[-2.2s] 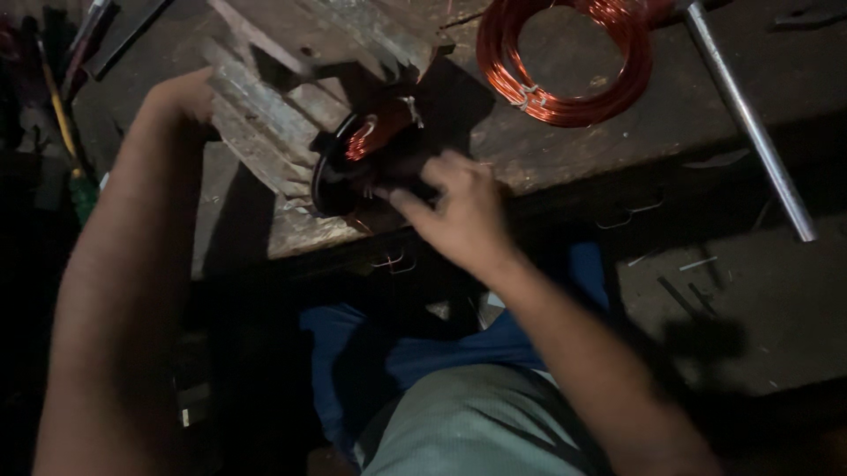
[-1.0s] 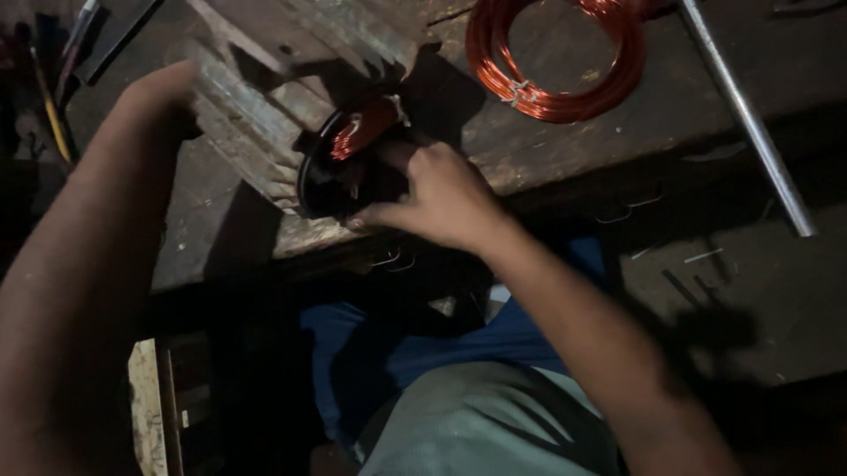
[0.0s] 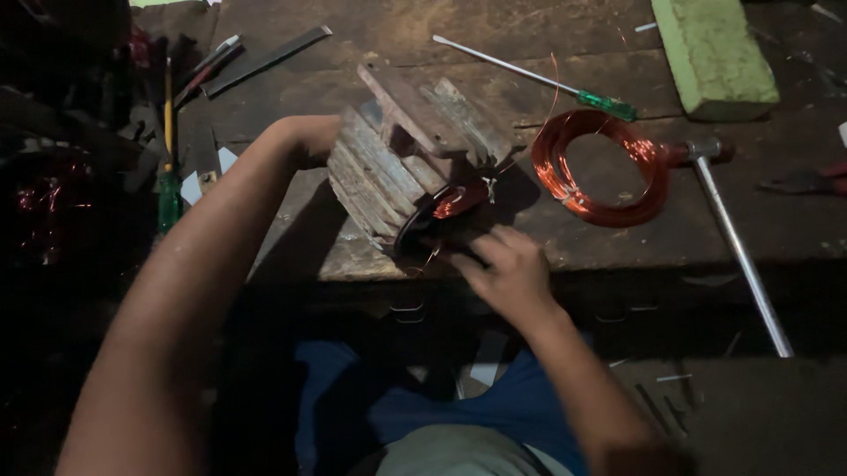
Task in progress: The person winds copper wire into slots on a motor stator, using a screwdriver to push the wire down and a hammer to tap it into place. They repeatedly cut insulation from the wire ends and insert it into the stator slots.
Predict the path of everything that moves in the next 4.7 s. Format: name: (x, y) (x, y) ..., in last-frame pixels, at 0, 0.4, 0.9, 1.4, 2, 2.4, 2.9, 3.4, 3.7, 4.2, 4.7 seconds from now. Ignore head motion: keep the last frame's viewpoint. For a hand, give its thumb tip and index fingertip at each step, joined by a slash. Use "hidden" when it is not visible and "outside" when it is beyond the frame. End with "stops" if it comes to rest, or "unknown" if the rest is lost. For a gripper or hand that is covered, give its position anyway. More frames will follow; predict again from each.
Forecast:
finned metal motor stator: (417, 165) (410, 164) (402, 159) (398, 158) (399, 161) (394, 162) (402, 161) (405, 161) (403, 161) (397, 160) (396, 159)
left hand: (368, 166)/(378, 162) (369, 158)/(381, 152) (366, 159)/(380, 151) (373, 161)/(383, 155) (362, 158)/(372, 158) (354, 154)/(364, 154) (366, 162)/(378, 155) (361, 160)/(370, 158) (347, 156)/(352, 158) (353, 155)/(359, 149) (349, 163)/(359, 153)
right hand: (460, 257)/(467, 245) (452, 254)/(454, 239) (450, 254)/(459, 239) (439, 249)/(468, 216) (429, 267)/(437, 242) (424, 275)/(434, 238) (447, 257)/(450, 239) (449, 256)/(452, 243) (444, 268)/(451, 239) (440, 259)/(466, 234) (445, 251)/(460, 241)

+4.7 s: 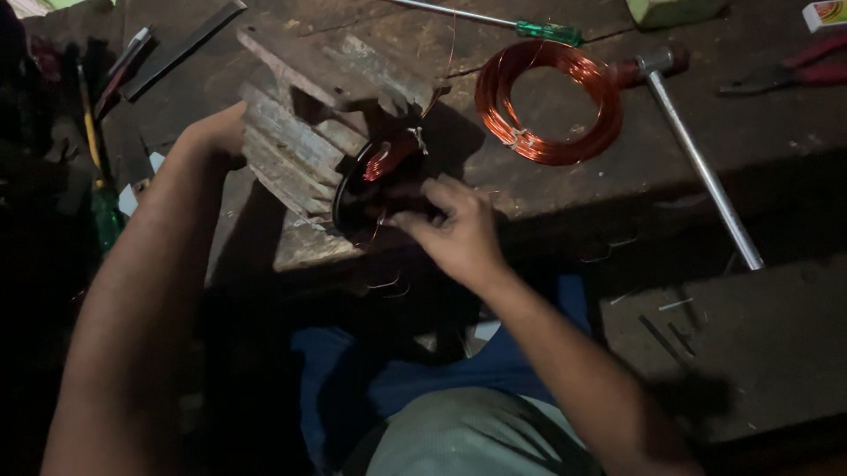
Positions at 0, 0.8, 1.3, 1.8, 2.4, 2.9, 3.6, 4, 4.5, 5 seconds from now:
long green-handled screwdriver: (484, 19) (484, 19) (484, 19) (484, 19) outside (550, 262) (484, 209) (519, 253) (550, 299) (550, 274)
left hand: (296, 143)/(306, 131) (288, 149)/(301, 145) (277, 149)/(287, 150) (303, 150)/(312, 148) (314, 136)/(328, 127) (298, 161)/(307, 151) (304, 158)/(315, 148) (304, 152)/(315, 140) (304, 123)/(315, 129) (291, 145)/(299, 142)
right hand: (401, 217)/(415, 204) (396, 221)/(409, 198) (395, 240)/(394, 200) (483, 165)/(488, 154) outside (752, 379)/(671, 342) (554, 240)/(561, 278) (622, 316)/(588, 320) (671, 413)/(671, 410) (721, 396)/(664, 394)

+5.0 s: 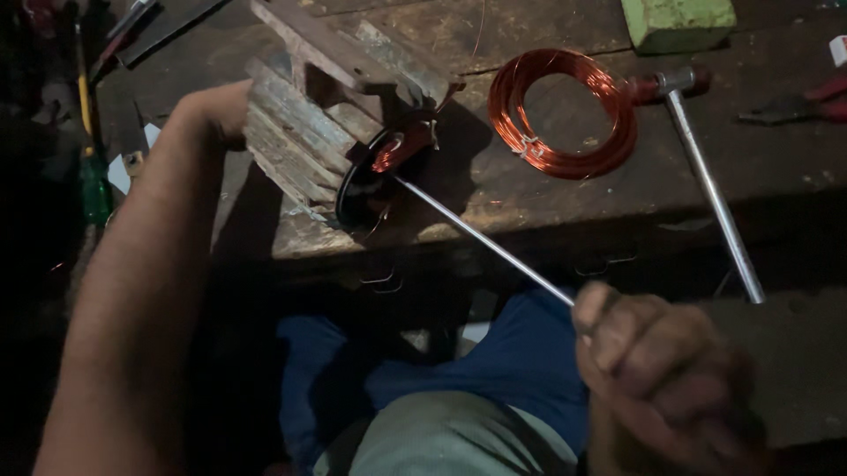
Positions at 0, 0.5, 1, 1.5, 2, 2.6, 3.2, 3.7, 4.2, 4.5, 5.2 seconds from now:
finned metal motor stator: (347, 112) (340, 118) (331, 122) (337, 117) (346, 111) (372, 109) (360, 119) (363, 123) (375, 116) (337, 114) (345, 110)
long green-handled screwdriver: (556, 294) (512, 220) (519, 239) (527, 228) (536, 294) outside stops
brass-handled scissors: (134, 161) (134, 161) (134, 161) (134, 161) (134, 161) (134, 161) (134, 161) (134, 161) (134, 161) (134, 161) (198, 193)
left hand: (296, 129)/(304, 127) (285, 143)/(297, 137) (284, 144)/(294, 141) (280, 140)/(291, 130) (296, 130)/(309, 126) (325, 117)/(334, 107) (321, 115)/(330, 112) (320, 129)/(327, 125) (327, 110)/(335, 100) (270, 98)/(267, 85) (185, 207)/(153, 181)
right hand: (722, 437)/(660, 426) (625, 276)/(609, 302) (646, 289)/(602, 311) (618, 255)/(620, 291) (649, 397)/(628, 405) (483, 202)/(480, 186) (426, 222)/(414, 205) (418, 230)/(396, 213) (437, 225)/(419, 206) (419, 230)/(414, 209) (239, 268)/(214, 241)

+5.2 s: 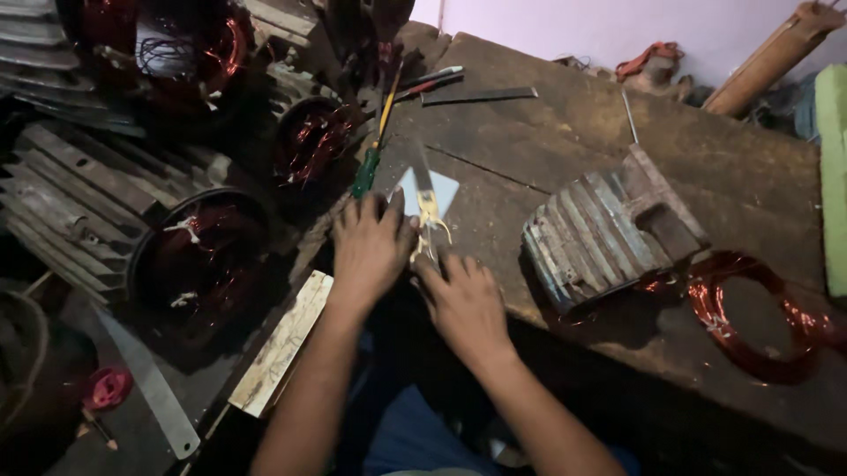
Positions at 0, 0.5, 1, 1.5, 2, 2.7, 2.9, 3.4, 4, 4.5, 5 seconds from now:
finned metal motor stator: (613, 235) (613, 235) (613, 235) (613, 235) (613, 235) (613, 235) (613, 235) (613, 235) (613, 235) (577, 235) (557, 243)
brass-handled scissors: (429, 218) (483, 277) (477, 359) (458, 356) (462, 358) (473, 209) stops
white insulation paper sheet: (427, 193) (451, 244) (437, 246) (479, 273) (484, 282) (442, 183) stops
narrow white insulation strip: hidden hidden hidden hidden hidden (394, 283) (483, 368) (582, 435) (605, 413) (575, 343) (562, 348)
left hand: (411, 222)/(400, 192) (431, 277)/(434, 245) (411, 259)/(405, 250) (446, 282)/(439, 280) (445, 272)/(451, 269) (389, 263)/(380, 238) (465, 371)/(469, 357) (560, 428)/(575, 409) (569, 418)/(596, 391) (527, 204)/(528, 192) (516, 225)/(528, 218)
right hand: (419, 287)/(417, 258) (472, 333)/(481, 314) (457, 412)/(455, 403) (445, 408)/(446, 409) (447, 410)/(455, 413) (456, 287)/(448, 265) (500, 368)/(487, 347) (576, 446)/(590, 422) (616, 437)/(626, 425) (580, 352)/(587, 319) (579, 341)/(582, 328)

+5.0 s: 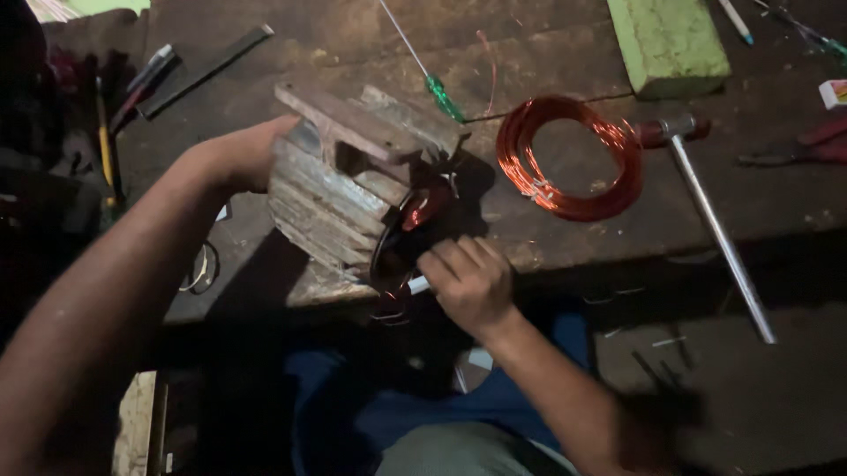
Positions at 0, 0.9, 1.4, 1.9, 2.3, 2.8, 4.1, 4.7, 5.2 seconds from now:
finned metal motor stator: (363, 182) (342, 198) (343, 196) (349, 193) (347, 208) (379, 166) (393, 160) (342, 183) (322, 175)
left hand: (325, 182)/(340, 166) (317, 198)/(334, 187) (317, 208)/(329, 184) (310, 206)/(326, 187) (318, 206)/(324, 178) (339, 137)/(346, 106) (338, 129)/(340, 93) (321, 169)/(332, 152) (272, 137)/(301, 133)
right hand: (434, 266)/(425, 256) (420, 268)/(432, 234) (421, 263)/(439, 241) (416, 257)/(440, 219) (457, 213)/(454, 195) (490, 213)/(483, 168) (471, 189)/(467, 169) (471, 228)/(466, 181) (444, 213)/(438, 179)

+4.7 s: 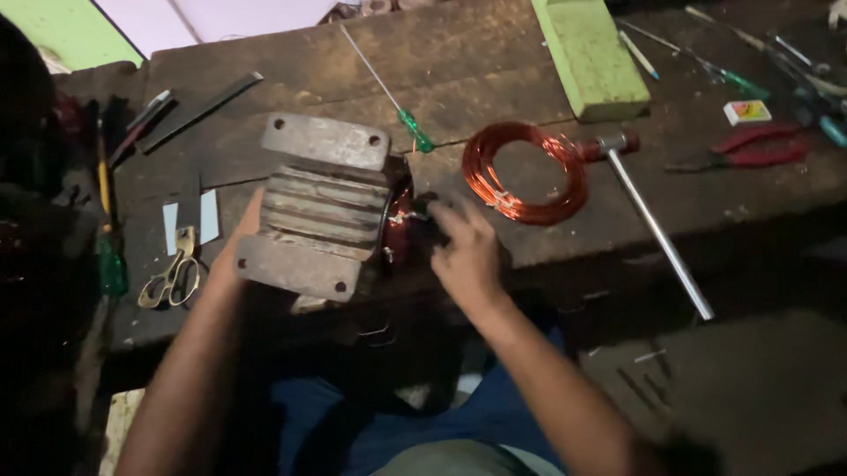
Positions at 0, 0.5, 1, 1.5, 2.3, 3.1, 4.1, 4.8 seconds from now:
finned metal motor stator: (324, 208) (305, 201) (305, 200) (302, 202) (312, 194) (326, 185) stops
red-tipped hammer with metal handle: (655, 225) (655, 225) (655, 225) (655, 225) (655, 225) (641, 205) (443, 287) (449, 285)
left hand: (304, 197)/(314, 182) (259, 170)/(285, 167) (261, 170)/(285, 166) (265, 165)/(285, 158) (282, 158)/(298, 146) (296, 153)/(311, 137) (308, 172)/(321, 159) (298, 163)/(309, 151)
right hand: (444, 244)/(436, 201) (417, 229)/(410, 199) (421, 241)/(409, 206) (421, 248)/(414, 207) (419, 240)/(416, 210) (617, 212)/(648, 190) (457, 320)/(450, 287) (467, 321)/(461, 291)

